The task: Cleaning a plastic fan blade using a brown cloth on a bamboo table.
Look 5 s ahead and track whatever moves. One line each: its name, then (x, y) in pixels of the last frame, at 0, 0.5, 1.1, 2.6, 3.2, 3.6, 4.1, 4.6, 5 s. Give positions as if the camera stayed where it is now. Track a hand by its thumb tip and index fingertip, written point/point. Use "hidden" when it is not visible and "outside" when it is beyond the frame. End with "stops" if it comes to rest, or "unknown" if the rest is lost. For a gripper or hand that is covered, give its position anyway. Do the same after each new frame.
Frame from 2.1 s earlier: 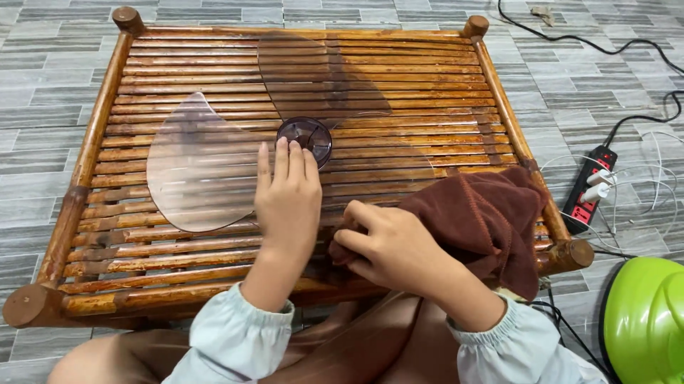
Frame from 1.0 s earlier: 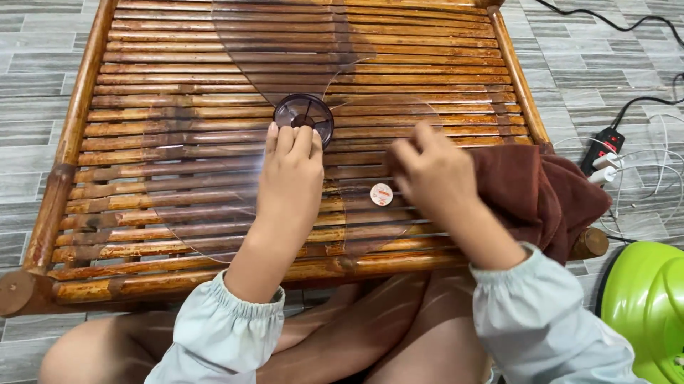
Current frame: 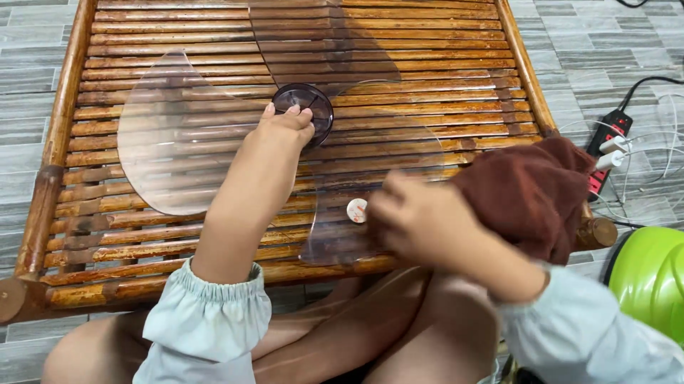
brown cloth: (518, 197) (487, 148) (529, 164) (477, 122) (514, 162) (512, 168) (512, 175) (479, 138) (487, 151)
left hand: (291, 134)/(313, 117) (293, 151)/(306, 126) (272, 151)/(304, 126) (275, 158)/(304, 127) (271, 157)/(312, 131) (271, 156)/(311, 126) (273, 166)/(309, 128) (294, 163)/(302, 126) (297, 164)/(303, 128)
right hand: (391, 230)/(379, 204) (332, 113)/(338, 85) (411, 130)/(416, 122) (348, 105)/(337, 101) (438, 171)/(452, 158) (446, 195)/(460, 194) (458, 177)/(466, 158) (384, 67)/(386, 37) (385, 126)/(402, 91)

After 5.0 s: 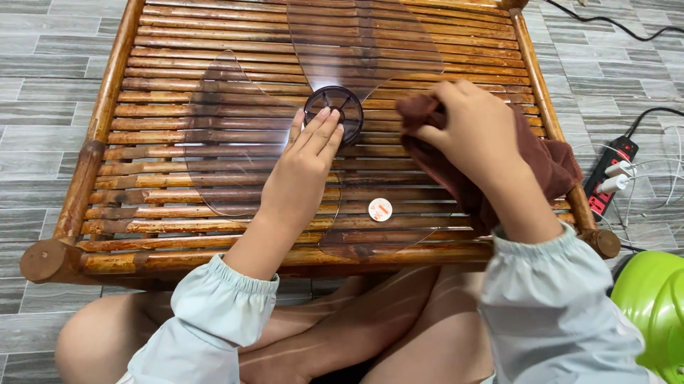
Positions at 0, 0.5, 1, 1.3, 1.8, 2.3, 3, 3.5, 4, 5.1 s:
clear plastic three-blade fan propeller: (332, 115) (333, 113) (335, 113) (331, 112) (333, 111) (331, 120) (342, 117) (344, 117) (343, 120) (345, 127)
brown cloth: (513, 160) (520, 188) (491, 212) (501, 196) (527, 199) (539, 196) (545, 196) (532, 217) (548, 193) (518, 172)
left hand: (331, 158)/(340, 124) (317, 153)/(343, 121) (320, 155)/(345, 123) (323, 154)/(341, 123) (307, 153)/(341, 123) (308, 138)/(321, 125) (412, 281)/(416, 203) (310, 277)/(305, 239) (292, 231)/(265, 170) (289, 209)/(295, 190)
right hand: (416, 129)/(435, 98) (511, 152)/(548, 118) (356, 213)/(361, 207) (380, 141)/(378, 135) (421, 237)/(420, 223) (466, 255)/(435, 191) (458, 230)/(470, 154) (525, 214)/(512, 152) (461, 207)/(461, 176) (411, 126)/(414, 104)

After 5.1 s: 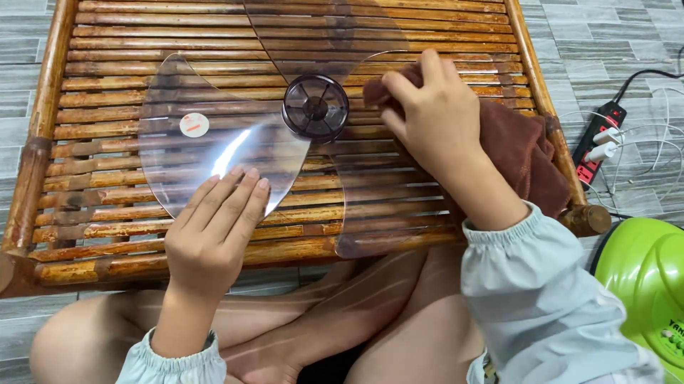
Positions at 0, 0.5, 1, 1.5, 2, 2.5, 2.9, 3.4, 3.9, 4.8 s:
clear plastic three-blade fan propeller: (315, 108) (318, 110) (316, 112) (314, 111) (313, 112) (312, 112) (312, 112) (308, 115) (297, 107) (283, 101)
brown cloth: (502, 149) (510, 156) (499, 156) (492, 158) (490, 168) (468, 191) (464, 186) (505, 168) (499, 172) (494, 185)
left hand: (260, 200)/(265, 180) (259, 201)/(264, 186) (259, 206)/(264, 187) (256, 206)/(260, 186) (260, 209)/(264, 188) (260, 208)/(265, 190) (257, 207)/(264, 189) (256, 209)/(260, 189) (250, 207)/(253, 185) (239, 203)/(244, 179)
right hand: (389, 104)/(391, 80) (369, 102)/(366, 90) (374, 128)/(355, 93) (365, 123)/(355, 98) (368, 138)/(357, 104) (345, 158)/(350, 132) (327, 182)/(313, 162) (388, 119)/(371, 90) (371, 166)/(345, 151) (348, 196)/(338, 177)

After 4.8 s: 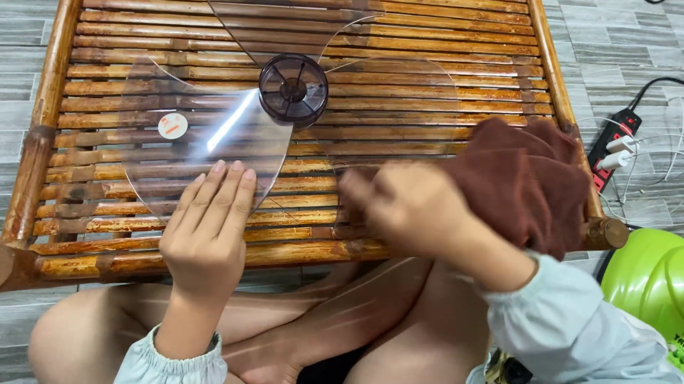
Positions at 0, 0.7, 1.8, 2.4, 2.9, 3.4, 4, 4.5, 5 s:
clear plastic three-blade fan propeller: (293, 91) (295, 92) (300, 95) (294, 94) (293, 90) (279, 82) (281, 82) (284, 81) (294, 81)
brown cloth: (508, 187) (498, 187) (494, 137) (485, 135) (525, 166) (506, 202) (489, 200) stops
left hand: (243, 195)/(249, 171) (243, 195)/(247, 176) (247, 200)/(252, 178) (228, 199)/(244, 175) (228, 199)/(245, 172) (228, 190)/(240, 168) (228, 191)/(242, 166) (245, 181)/(264, 159) (282, 186)/(294, 164)
right hand: (356, 192)/(346, 172) (360, 228)/(338, 215) (358, 90)/(348, 62) (418, 69)/(431, 49) (434, 161)/(457, 167) (376, 229)/(390, 207) (365, 237)/(347, 205) (381, 202)/(372, 188) (377, 184)/(381, 176)

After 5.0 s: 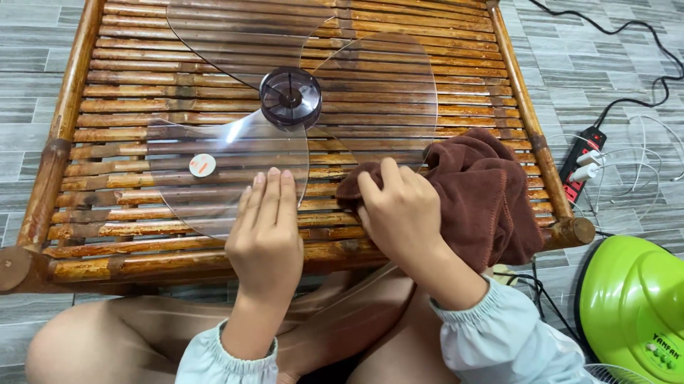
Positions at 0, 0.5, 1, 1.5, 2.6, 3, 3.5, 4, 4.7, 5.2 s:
clear plastic three-blade fan propeller: (291, 98) (295, 99) (305, 104) (315, 111) (316, 113) (314, 114) (312, 116) (311, 119) (308, 121) (309, 130)
brown cloth: (470, 201) (467, 190) (457, 184) (477, 202) (487, 205) (504, 166) (480, 166) (474, 183) stops
left hand: (280, 193)/(292, 172) (293, 199)/(300, 179) (302, 210)/(299, 187) (299, 205)/(297, 187) (272, 213)/(286, 189) (280, 215)/(288, 192) (278, 219)/(287, 195) (271, 224)/(283, 196) (264, 220)/(285, 200) (269, 226)/(284, 209)
right hand: (368, 190)/(371, 182) (363, 153)/(364, 143) (337, 137)/(348, 122) (376, 180)/(383, 178) (356, 227)/(354, 198) (427, 100)/(441, 84) (363, 131)/(360, 105) (344, 169)/(339, 151) (341, 169)/(337, 152) (346, 133)/(346, 109)

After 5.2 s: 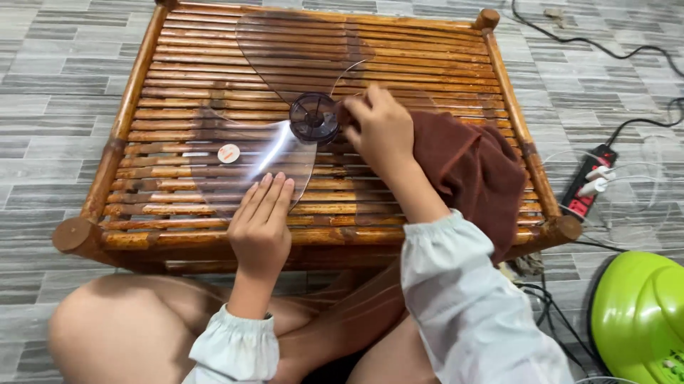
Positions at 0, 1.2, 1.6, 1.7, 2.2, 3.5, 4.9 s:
brown cloth: (462, 173) (481, 173) (492, 146) (494, 159) (503, 149) (435, 97) (425, 158)
right hand: (349, 129)/(349, 107) (374, 134)/(373, 111) (408, 96)/(415, 80) (397, 109)/(399, 93) (429, 102)/(435, 85) (454, 46)/(461, 19) (316, 121)/(323, 115)

